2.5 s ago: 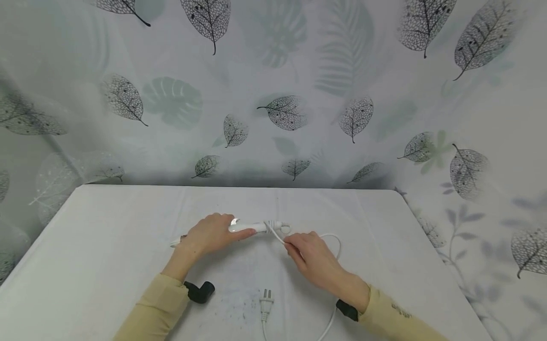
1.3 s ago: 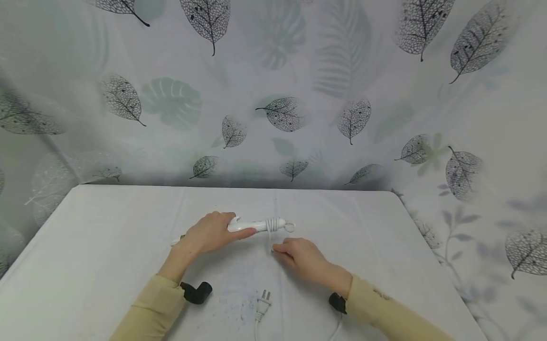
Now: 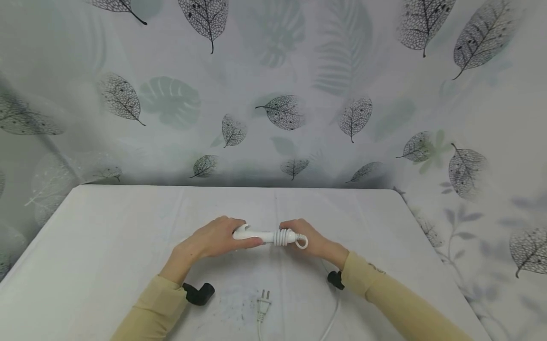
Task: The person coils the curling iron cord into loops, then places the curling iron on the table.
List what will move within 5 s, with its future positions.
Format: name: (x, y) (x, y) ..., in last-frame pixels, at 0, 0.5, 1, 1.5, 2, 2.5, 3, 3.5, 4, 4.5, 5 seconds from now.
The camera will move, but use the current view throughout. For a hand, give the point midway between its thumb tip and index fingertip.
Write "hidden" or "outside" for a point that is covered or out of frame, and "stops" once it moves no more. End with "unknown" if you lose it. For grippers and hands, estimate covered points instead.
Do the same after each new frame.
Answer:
right hand: (283, 239) (285, 232) (286, 226) (285, 223) (285, 218) (282, 221) (278, 232) (277, 244) (277, 252) (279, 261) (280, 268)

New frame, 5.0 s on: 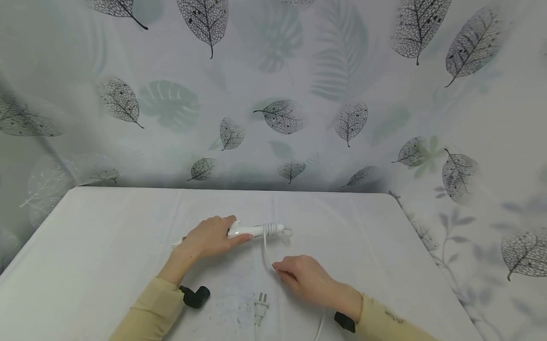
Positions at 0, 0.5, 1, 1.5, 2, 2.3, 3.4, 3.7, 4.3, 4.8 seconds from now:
white curling iron with cord: (242, 231) (243, 232) (244, 236) (245, 239) (246, 244) (246, 245) (245, 244) (245, 243) stops
left hand: (242, 237) (244, 238) (246, 242) (248, 246) (250, 250) (251, 250) (250, 248) stops
right hand: (277, 271) (277, 271) (279, 253) (281, 240) (279, 232) (278, 232) (277, 233) (279, 235) (280, 245) (278, 263)

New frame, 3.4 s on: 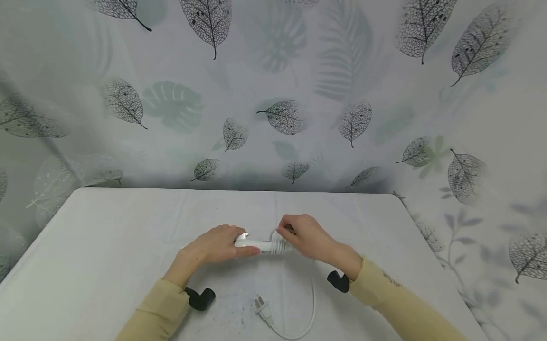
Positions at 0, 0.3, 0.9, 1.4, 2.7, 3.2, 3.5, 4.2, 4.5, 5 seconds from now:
right hand: (281, 234) (282, 236) (284, 246) (282, 264) (278, 274) (281, 256) (282, 249) (289, 228) (291, 222) (288, 221)

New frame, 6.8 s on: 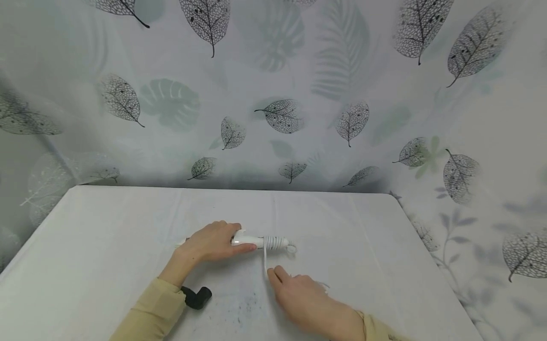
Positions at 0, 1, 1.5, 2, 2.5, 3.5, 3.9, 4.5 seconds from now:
right hand: (277, 287) (275, 273) (273, 261) (275, 249) (277, 230) (280, 231) (278, 239) (274, 259)

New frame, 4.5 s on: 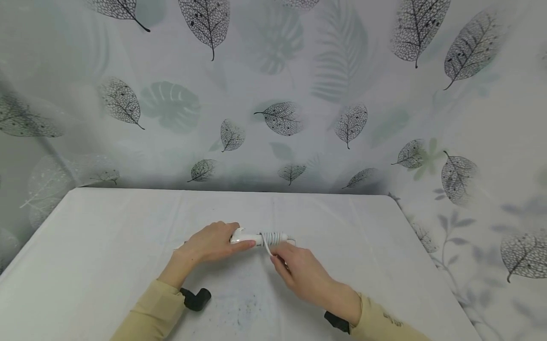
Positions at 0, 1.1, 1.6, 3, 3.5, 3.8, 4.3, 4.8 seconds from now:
right hand: (273, 260) (278, 292) (276, 273) (281, 230) (281, 217) (278, 219) (278, 230) (273, 242)

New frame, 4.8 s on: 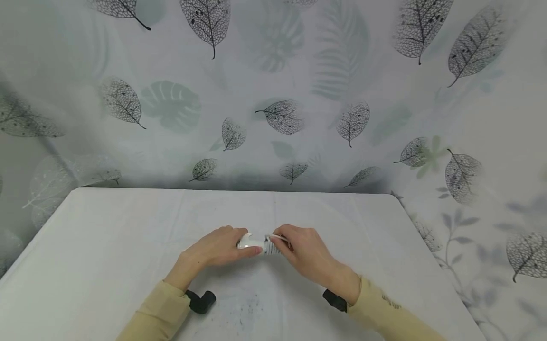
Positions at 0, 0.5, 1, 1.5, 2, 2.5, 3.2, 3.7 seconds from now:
white curling iron with cord: (249, 244) (247, 242) (249, 240) (249, 240) (251, 240) (252, 241) (255, 253) (257, 255)
right hand: (275, 242) (275, 257) (278, 277) (276, 274) (274, 263) (277, 249) (280, 240) (280, 242)

